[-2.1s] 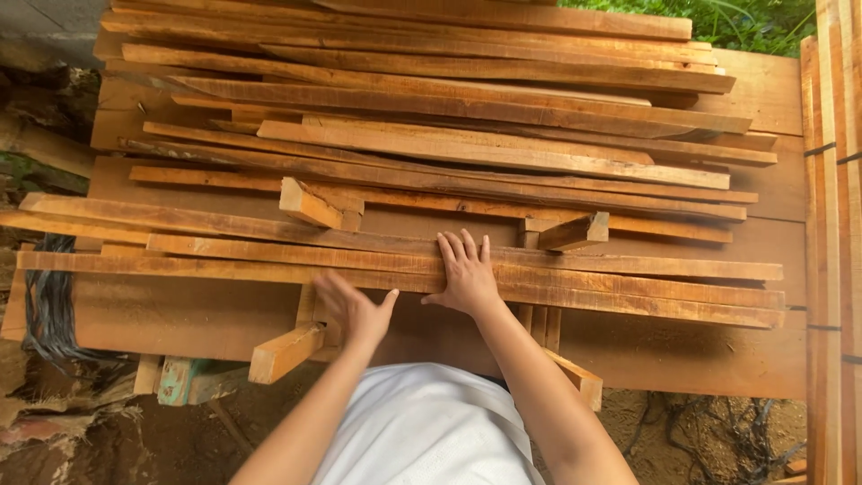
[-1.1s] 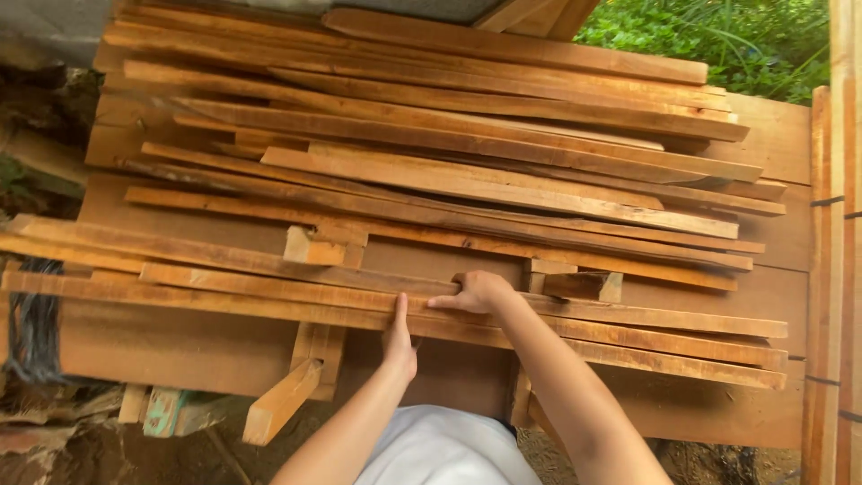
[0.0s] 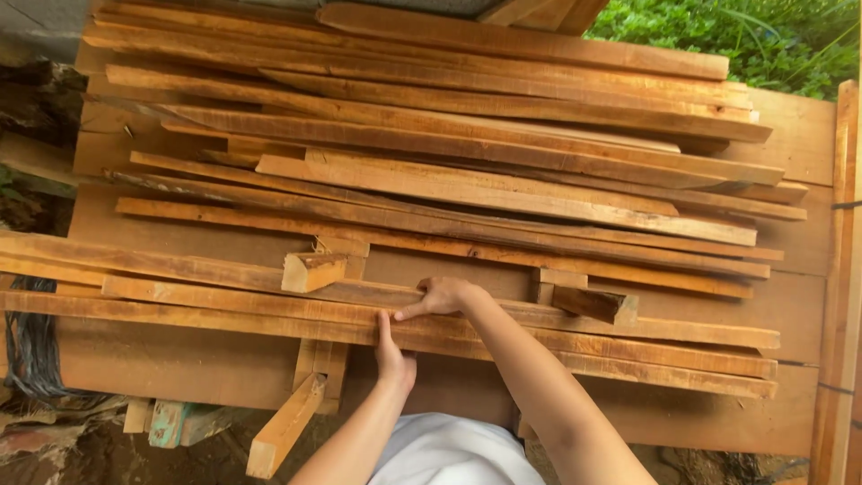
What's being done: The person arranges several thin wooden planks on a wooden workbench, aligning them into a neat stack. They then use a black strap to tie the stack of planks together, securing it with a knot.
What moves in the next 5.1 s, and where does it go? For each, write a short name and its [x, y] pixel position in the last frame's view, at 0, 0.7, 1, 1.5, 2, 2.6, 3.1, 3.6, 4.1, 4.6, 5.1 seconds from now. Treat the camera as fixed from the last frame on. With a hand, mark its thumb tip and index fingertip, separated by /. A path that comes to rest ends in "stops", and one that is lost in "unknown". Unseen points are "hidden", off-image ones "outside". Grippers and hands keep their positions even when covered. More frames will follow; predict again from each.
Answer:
stack of thin wooden planks: [380, 314] [391, 315] [400, 331] [403, 322] [397, 322] [389, 323] [380, 320] [382, 313] [347, 330] [314, 307] [327, 297]
left hand: [380, 304]/[387, 312] [382, 294]/[388, 310] [445, 399]/[425, 354] [422, 345]/[443, 296] [428, 349]/[442, 297] [449, 362]/[427, 315] [393, 316]/[394, 331] [394, 323]/[389, 338] [331, 455]/[339, 463] [250, 289]/[265, 303] [267, 284]/[277, 295]
right hand: [398, 319]/[419, 294] [399, 319]/[417, 281] [435, 370]/[460, 319] [467, 369]/[475, 300] [465, 368]/[475, 299] [464, 368]/[473, 301] [462, 367]/[472, 299] [464, 362]/[472, 295] [330, 359]/[321, 327] [294, 335]/[291, 293] [246, 281]/[297, 269]

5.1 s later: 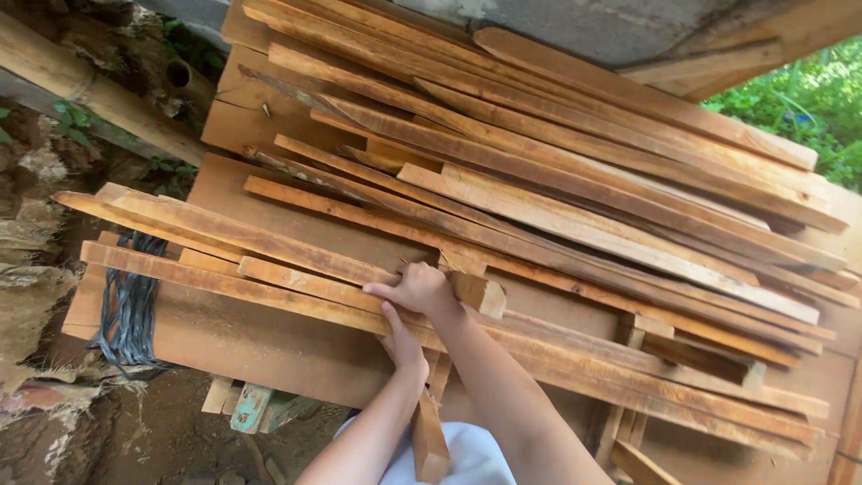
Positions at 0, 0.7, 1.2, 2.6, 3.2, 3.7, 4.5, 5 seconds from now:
stack of thin wooden planks: [438, 323] [440, 330] [449, 341] [480, 346] [453, 367] [386, 333] [349, 322] [349, 322]
black strap: hidden hidden hidden hidden hidden hidden [114, 320] [180, 337]
left hand: [387, 300]/[378, 309] [373, 300]/[382, 309] [362, 288]/[370, 307] [486, 381]/[516, 317] [399, 357]/[399, 334] [235, 356]/[233, 334] [129, 322]/[129, 320] [190, 366]/[192, 365]
right hand: [367, 294]/[403, 287] [367, 301]/[400, 285] [359, 292]/[385, 282] [508, 392]/[526, 327] [417, 378]/[415, 351] [281, 324]/[292, 290] [96, 339]/[108, 328] [131, 281]/[139, 287]

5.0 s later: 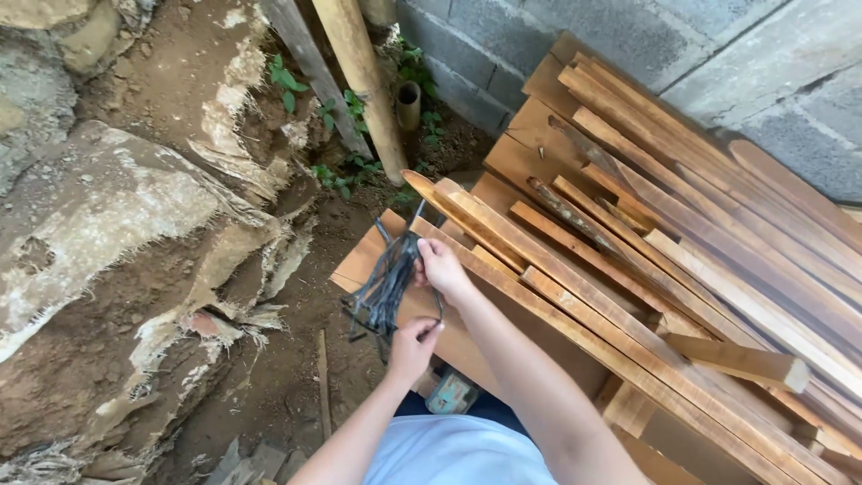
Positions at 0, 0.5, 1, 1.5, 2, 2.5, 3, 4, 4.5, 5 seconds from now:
stack of thin wooden planks: [626, 350] [626, 350] [607, 350] [588, 341] [644, 353] [646, 384] [615, 360] stops
black strap: [439, 299] [599, 334] [584, 350] [571, 338] [594, 377] [595, 404] [600, 373] [597, 417] [605, 391] [588, 351]
left hand: [442, 328]/[441, 327] [500, 318]/[509, 325] [513, 311]/[529, 303] [512, 307]/[515, 308] [536, 338]/[543, 338] [525, 344]/[531, 344] [545, 332]/[548, 325] [553, 367]/[558, 386] [547, 373]/[548, 402] [545, 396]/[539, 407]
right hand: [421, 239]/[414, 244] [589, 261]/[584, 255] [565, 276]/[562, 287] [575, 293]/[572, 293] [626, 323]/[614, 312] [625, 362]/[626, 348] [595, 295]/[590, 307] [655, 408]/[648, 378] [637, 386]/[638, 371] [631, 327]/[628, 326]

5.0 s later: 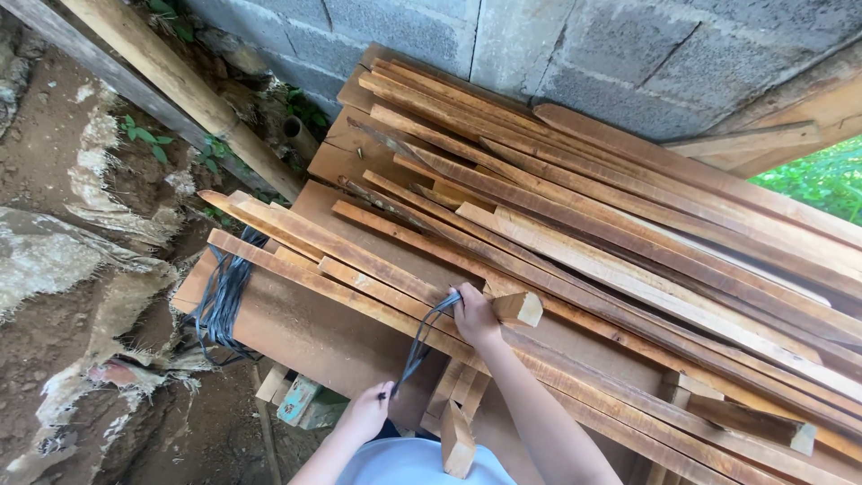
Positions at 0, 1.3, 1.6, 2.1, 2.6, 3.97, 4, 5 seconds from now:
black strap: [423, 330] [440, 289] [445, 277] [440, 322] [449, 312] [442, 307] [443, 307] [445, 323]
left hand: [390, 387]/[395, 401] [438, 322]/[439, 344] [436, 343]/[432, 346] [470, 270]/[464, 268] [471, 283]/[459, 276] [444, 296]/[441, 291] [445, 296]/[442, 291] [450, 327]/[444, 352]

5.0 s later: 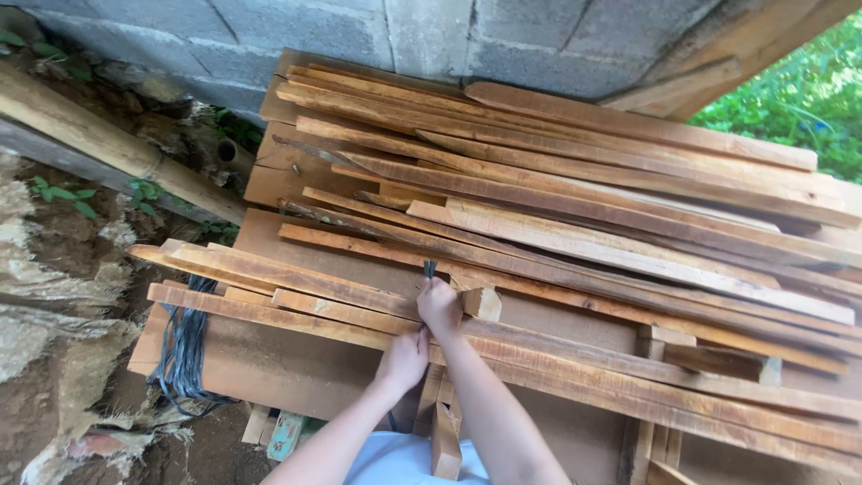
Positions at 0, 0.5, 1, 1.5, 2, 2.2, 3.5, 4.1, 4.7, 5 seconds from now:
left hand: [427, 332]/[427, 357] [423, 332]/[416, 358] [425, 329]/[418, 356] [409, 294]/[418, 310] [420, 330]/[416, 351] [424, 328]/[412, 355] [408, 310]/[409, 303] [423, 317]/[416, 331] [424, 313]/[416, 329] [426, 308]/[424, 325]
right hand: [428, 279]/[429, 290] [431, 274]/[437, 283] [420, 270]/[426, 285] [413, 301]/[421, 302] [436, 272]/[429, 282] [431, 264]/[425, 280] [434, 277]/[424, 291] [434, 277]/[428, 289] [426, 283]/[432, 290] [433, 273]/[429, 283]

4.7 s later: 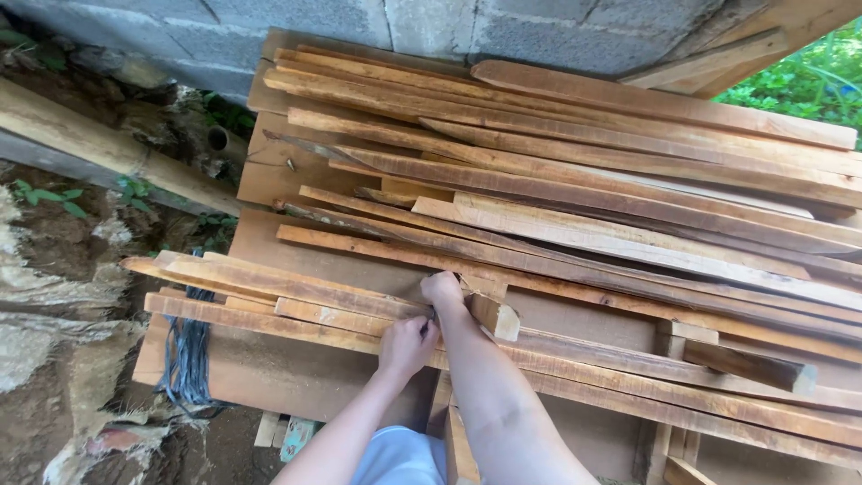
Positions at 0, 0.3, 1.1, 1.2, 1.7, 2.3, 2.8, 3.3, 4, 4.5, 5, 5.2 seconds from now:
left hand: [431, 323]/[423, 340] [433, 318]/[432, 334] [430, 325]/[433, 332] [431, 326]/[433, 332] [432, 324]/[433, 332] [434, 319]/[428, 335] [432, 323]/[431, 332] [429, 327]/[428, 340] [441, 274]/[432, 261] [425, 317]/[425, 312] [429, 310]/[427, 307] [433, 313]/[431, 310]
right hand: [430, 282]/[437, 287] [437, 270]/[434, 280] [436, 304]/[429, 313] [435, 304]/[428, 316] [437, 286]/[433, 297] [432, 295]/[439, 295] [425, 292]/[437, 293] [429, 301]/[434, 289] [436, 302]/[437, 319] [436, 297]/[434, 312] [440, 318]/[431, 309] [444, 316]/[432, 309]

